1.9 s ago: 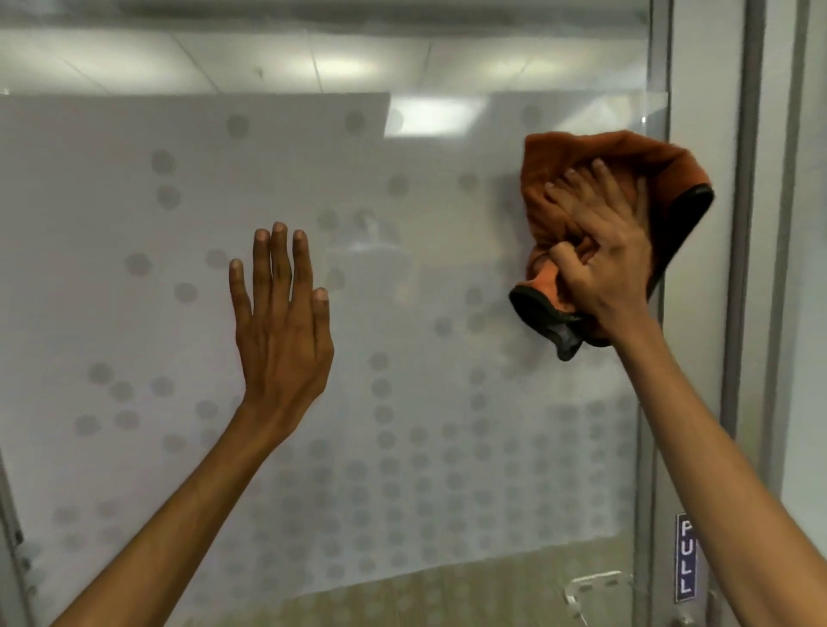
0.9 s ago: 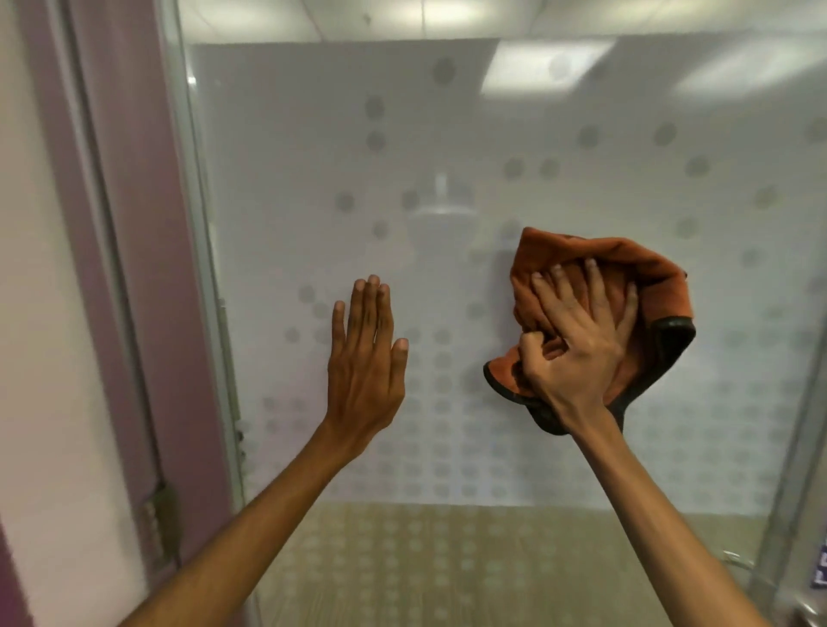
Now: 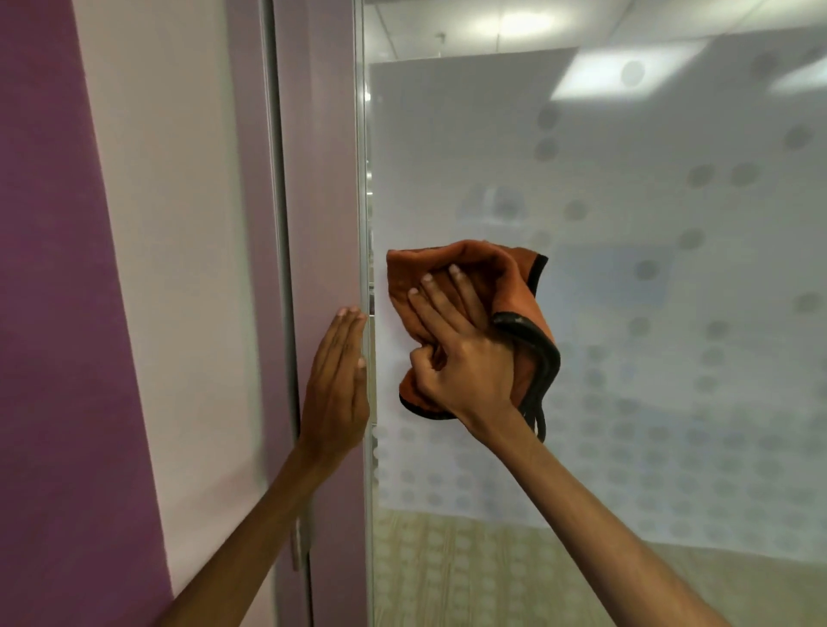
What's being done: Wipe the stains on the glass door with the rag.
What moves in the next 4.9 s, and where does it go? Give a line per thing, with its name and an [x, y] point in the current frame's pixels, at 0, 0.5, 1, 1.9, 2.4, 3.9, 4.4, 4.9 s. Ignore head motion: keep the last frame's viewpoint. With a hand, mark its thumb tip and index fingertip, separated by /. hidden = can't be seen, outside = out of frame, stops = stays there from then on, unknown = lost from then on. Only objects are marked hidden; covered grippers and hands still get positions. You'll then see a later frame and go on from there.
orange rag with black trim: [473, 330] [432, 397] [466, 418] [451, 600] outside outside outside outside
left hand: [357, 356]/[358, 315] [385, 380]/[381, 381] [416, 379]/[419, 359] [422, 514]/[436, 510] [489, 595]/outside outside outside outside
right hand: [425, 339]/[421, 284] [420, 407]/[411, 341] [487, 376]/[521, 325] [482, 541]/[478, 525] [482, 624]/[476, 606] outside outside outside

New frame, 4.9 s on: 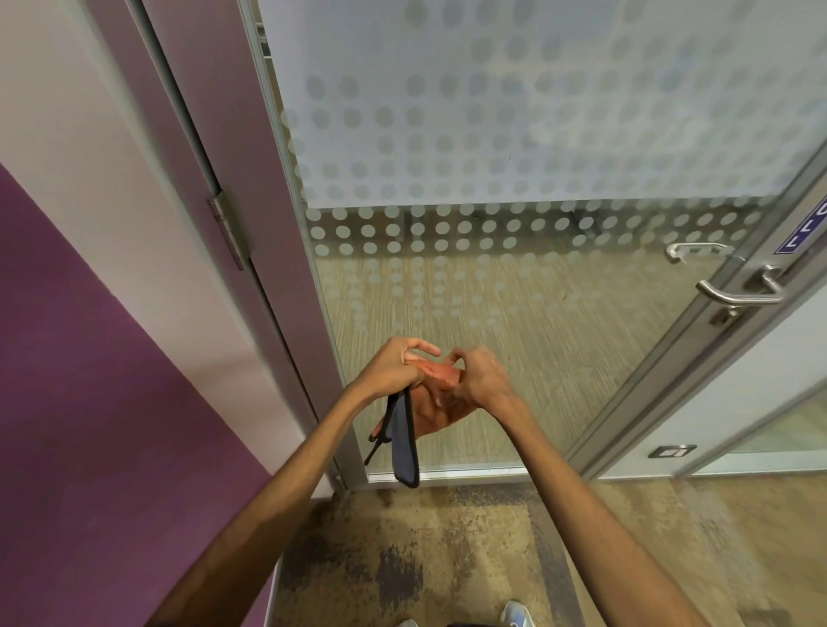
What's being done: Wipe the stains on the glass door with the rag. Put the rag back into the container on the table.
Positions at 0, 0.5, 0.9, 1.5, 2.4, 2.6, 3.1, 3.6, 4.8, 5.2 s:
orange rag with black trim: [424, 406] [449, 381] [437, 392] [460, 402] outside outside hidden hidden hidden hidden
left hand: [413, 382]/[436, 360] [390, 317]/[403, 319] [409, 347]/[415, 351] [431, 390]/[381, 345] [742, 532]/[733, 496] outside outside unknown
right hand: [437, 402]/[446, 366] [486, 314]/[466, 316] [463, 344]/[445, 356] [485, 390]/[521, 345] outside outside unknown

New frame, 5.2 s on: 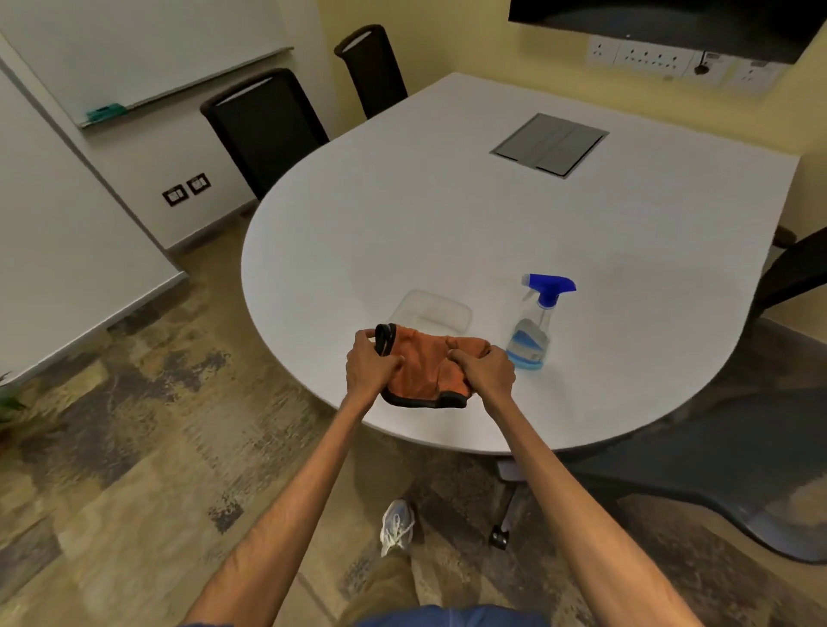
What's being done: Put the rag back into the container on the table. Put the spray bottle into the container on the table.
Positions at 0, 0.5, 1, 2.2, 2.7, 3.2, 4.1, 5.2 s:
orange rag with black trim: [428, 367] [406, 341] [409, 347] [410, 338] stops
spray bottle with blue trigger head: [535, 324] [535, 324] [535, 324] [535, 327] [521, 325] [491, 277] [438, 294] [435, 310]
left hand: [402, 361]/[376, 335] [397, 336]/[395, 314] [400, 345]/[398, 332] [525, 322]/[522, 308] [521, 328]/[511, 310] [487, 280]/[480, 266] [437, 302]/[428, 290] [396, 308]/[392, 299]
right hand: [449, 348]/[475, 351] [428, 349]/[447, 346] [427, 353]/[444, 345] [527, 310]/[554, 304] [515, 298]/[540, 295] [483, 242]/[507, 242] [425, 278]/[451, 270] [445, 322]/[468, 305]

